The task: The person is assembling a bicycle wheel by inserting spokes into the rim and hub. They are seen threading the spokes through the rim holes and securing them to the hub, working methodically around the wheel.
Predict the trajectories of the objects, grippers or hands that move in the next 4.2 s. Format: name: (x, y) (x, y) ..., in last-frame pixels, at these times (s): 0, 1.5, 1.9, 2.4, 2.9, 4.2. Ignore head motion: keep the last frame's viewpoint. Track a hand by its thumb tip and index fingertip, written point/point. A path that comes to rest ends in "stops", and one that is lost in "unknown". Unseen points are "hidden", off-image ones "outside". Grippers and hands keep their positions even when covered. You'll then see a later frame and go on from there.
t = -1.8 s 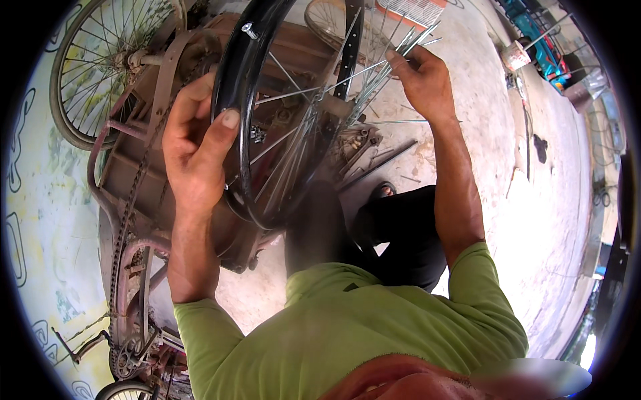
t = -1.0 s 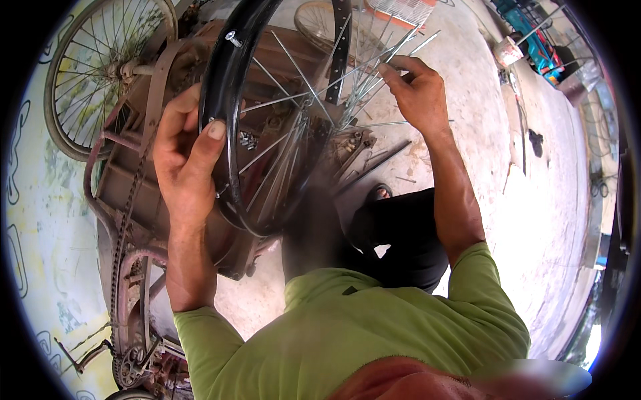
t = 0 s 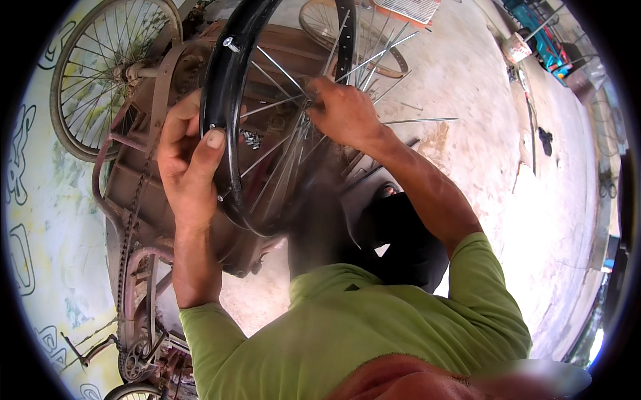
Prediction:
black wheel rim: (278, 110) (279, 100) (281, 93) (284, 96) (296, 102) (301, 109)
bunch of loose silver spokes: (369, 70) (373, 57) (387, 75) (384, 70) (369, 98) (369, 98)
left hand: (217, 133)/(210, 95) (218, 137)/(211, 95) (216, 136)/(212, 99) (225, 142)/(217, 100) (240, 160)/(241, 128) (284, 175)/(281, 150)
right hand: (313, 109)/(314, 89) (360, 60)/(361, 56) (390, 34)/(389, 29) (405, 20)/(402, 7) (409, 25)/outside (352, 77)/(349, 75)

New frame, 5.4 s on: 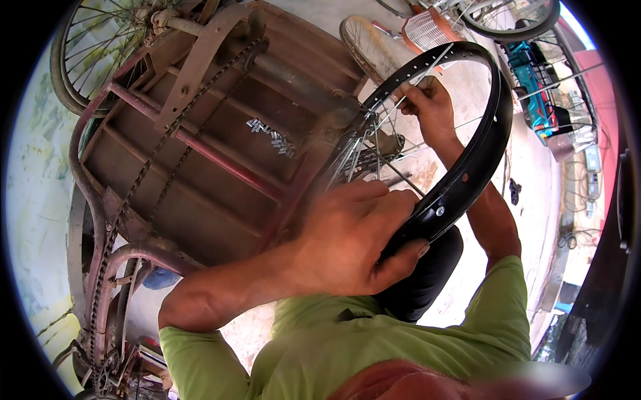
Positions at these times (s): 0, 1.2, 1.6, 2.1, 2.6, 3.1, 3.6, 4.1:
black wheel rim: (426, 150) (416, 147) (419, 146) (418, 146) (423, 149) (410, 152) (410, 152) (434, 141)
single silver spoke: hidden hidden hidden (403, 98) (419, 99) (427, 102) (422, 92) hidden
left hand: (406, 246)/(412, 201) (410, 246)/(414, 200) (407, 245)/(416, 200) (412, 246)/(413, 207) (404, 249)/(411, 201) (414, 246)/(413, 206) (409, 245)/(412, 206) (389, 208)/(390, 182)
right hand: (406, 84)/(407, 85) (375, 100)/(377, 109) (375, 98)/(366, 108) (381, 91)/(373, 93) (442, 59)/(432, 39) (480, 90)/(454, 70) (468, 64)/(452, 61) (448, 65)/(426, 56)

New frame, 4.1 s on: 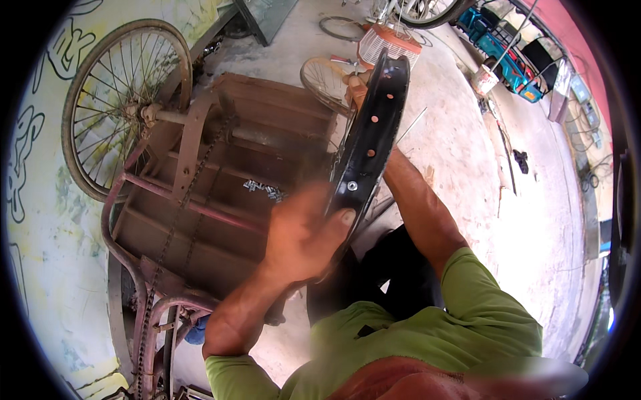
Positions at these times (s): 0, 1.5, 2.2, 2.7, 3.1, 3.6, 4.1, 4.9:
black wheel rim: (366, 155) (358, 151) (350, 169) (343, 176) (338, 172) (348, 164) (360, 160) (358, 160)
single silver spoke: hidden (339, 144) (346, 176) hidden hidden hidden hidden hidden
left hand: (346, 218)/(344, 199) (303, 144)/(304, 162) (319, 132)/(327, 150) (336, 149)/(341, 170) (326, 150)/(325, 165) (327, 155)/(341, 162) (336, 164)/(345, 177) (333, 165)/(340, 177)
right hand: (377, 82)/(358, 82) (326, 94)/(317, 111) (334, 122)/(343, 131) (329, 134)/(331, 121) (319, 137)/(321, 119) (320, 139)/(319, 128) (359, 116)/(347, 118) (365, 124)/(350, 114)

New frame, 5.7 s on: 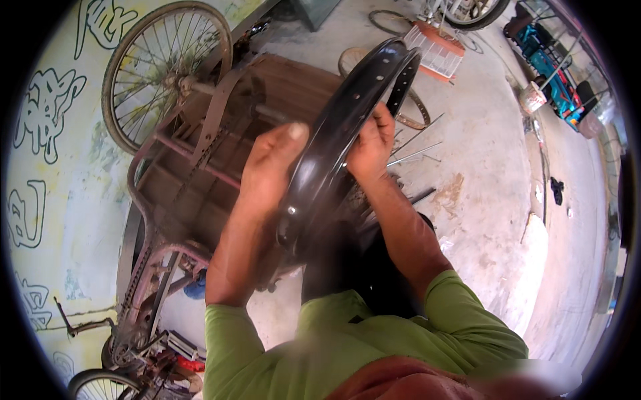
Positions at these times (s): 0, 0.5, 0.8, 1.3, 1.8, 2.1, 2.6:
black wheel rim: (340, 150) (359, 141) (362, 139) (363, 137) (356, 142) stops
small silver spoke nipple: hidden hidden hidden hidden (275, 101) (346, 100) (347, 98)
left hand: (297, 126)/(311, 143) (268, 157)/(259, 151) (268, 160)/(261, 155) (276, 161)/(275, 158) (270, 101)/(276, 93) (333, 103)/(343, 91) (334, 102)/(347, 89)
right hand: (362, 110)/(352, 98) (351, 112)/(342, 107) (337, 111)/(331, 111) (335, 114)/(329, 117) (347, 116)/(337, 110) stops

